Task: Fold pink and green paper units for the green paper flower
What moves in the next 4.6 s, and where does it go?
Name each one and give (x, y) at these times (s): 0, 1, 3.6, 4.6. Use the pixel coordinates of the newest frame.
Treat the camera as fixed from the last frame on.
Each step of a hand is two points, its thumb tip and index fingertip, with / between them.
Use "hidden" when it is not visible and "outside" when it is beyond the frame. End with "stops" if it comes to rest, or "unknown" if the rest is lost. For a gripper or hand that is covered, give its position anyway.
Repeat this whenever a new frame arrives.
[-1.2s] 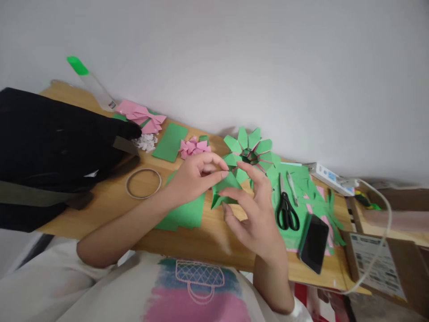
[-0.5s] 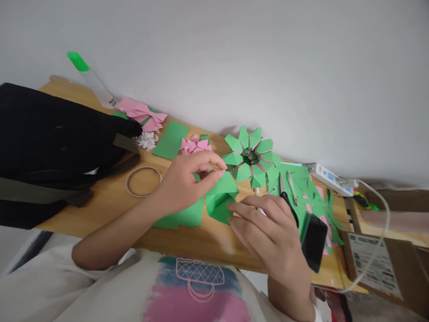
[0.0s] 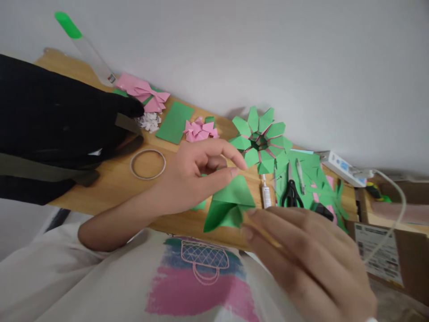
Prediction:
folded green paper unit: (229, 202) (257, 174) (257, 154) (253, 196)
left hand: (237, 169)/(243, 172) (241, 175)/(240, 171) (230, 129)/(238, 138) (235, 175)/(262, 161)
right hand: (261, 239)/(248, 246) (268, 176)/(268, 169) (261, 163)/(263, 172) (275, 201)/(257, 187)

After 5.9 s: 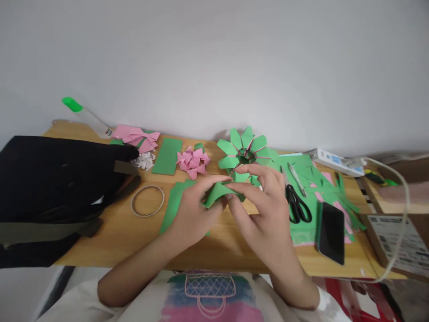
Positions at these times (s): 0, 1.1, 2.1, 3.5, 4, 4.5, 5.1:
folded green paper unit: (221, 192) (230, 191) (235, 202) (231, 164) stops
left hand: (223, 196)/(232, 182) (230, 185)/(230, 182) (232, 194)/(231, 194) (226, 149)/(225, 148) (223, 149)/(227, 150) (225, 147)/(226, 153) (219, 142)/(220, 152)
right hand: (234, 190)/(224, 189) (230, 198)/(231, 161) (254, 201)/(248, 202) (249, 157)/(243, 154) (238, 154)/(238, 140) (236, 153)/(239, 136) (234, 148)/(236, 149)

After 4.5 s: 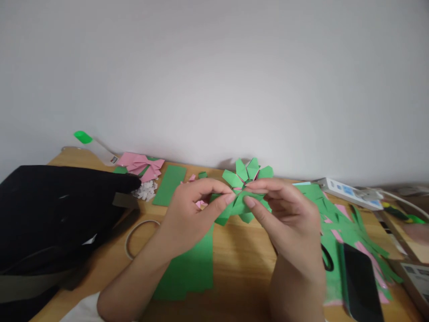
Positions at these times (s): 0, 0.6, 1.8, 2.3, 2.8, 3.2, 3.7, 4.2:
folded green paper unit: (237, 204) (235, 202) (228, 272) (230, 242) stops
thin roll of white tape: (143, 240) (143, 240) (143, 240) (165, 257) outside outside outside (201, 311)
black-handled scissors: (325, 254) (325, 254) (325, 254) (325, 254) (325, 254) (325, 254) (306, 238) outside
left hand: (234, 193)/(234, 200) (227, 187)/(228, 196) (188, 267)/(187, 281) (157, 277)/(158, 281) outside/(206, 286) outside outside/(215, 314) outside/(212, 274)
right hand: (246, 200)/(250, 186) (244, 194)/(245, 195) (227, 273)/(231, 285) (222, 267)/(222, 246) outside/(201, 315) (285, 266)/(288, 252) (306, 238)/(311, 233) outside/(343, 315)

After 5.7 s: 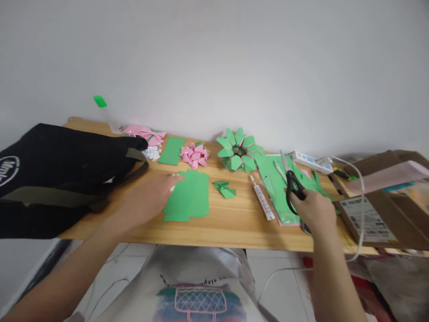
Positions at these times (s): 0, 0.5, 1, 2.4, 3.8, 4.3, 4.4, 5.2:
black-handled scissors: (293, 186) (281, 189) (271, 178) stops
small piece of white tape: (173, 188) (198, 185) (222, 181) (230, 180) (231, 185) (225, 190) stops
left hand: (170, 190)/(183, 184) (194, 191)/(198, 182) (207, 185)/(221, 184) (221, 220)/(222, 201) (222, 211)/(224, 196) stops
right hand: (286, 192)/(294, 201) (283, 199)/(287, 203) (255, 187)/(253, 191) (234, 195)/(230, 183) (233, 189)/(232, 189) (229, 190)/(226, 193) (229, 190)/(226, 193) (229, 190)/(230, 194)

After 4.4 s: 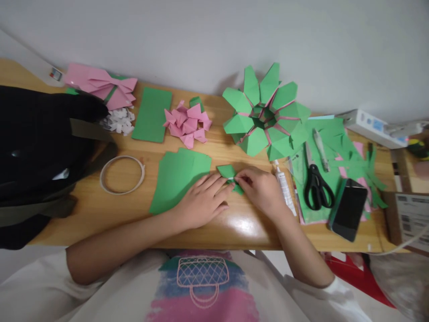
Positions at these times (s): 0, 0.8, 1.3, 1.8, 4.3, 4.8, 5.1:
folded green paper unit: (229, 178) (227, 175) (230, 177) (228, 175) (230, 177) (229, 179) (224, 193)
left hand: (227, 203)/(233, 185) (226, 203)/(232, 186) (225, 202)/(232, 185) (224, 201)/(230, 184) (222, 195)/(228, 188) (219, 192)/(225, 187) (222, 197)/(220, 187)
right hand: (239, 178)/(235, 181) (239, 176)/(240, 183) (244, 183)/(235, 179) (244, 182)/(231, 177) (267, 262)/(259, 240) (244, 190)/(235, 188) (249, 197)/(241, 200)

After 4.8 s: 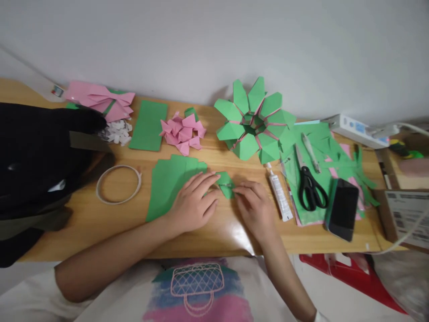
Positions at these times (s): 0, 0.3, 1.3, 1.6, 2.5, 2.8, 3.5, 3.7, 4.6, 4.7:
folded green paper unit: (225, 184) (220, 197) hidden hidden (209, 123) (211, 120) (214, 117) stops
right hand: (239, 194)/(231, 192) (244, 200)/(237, 204) unknown

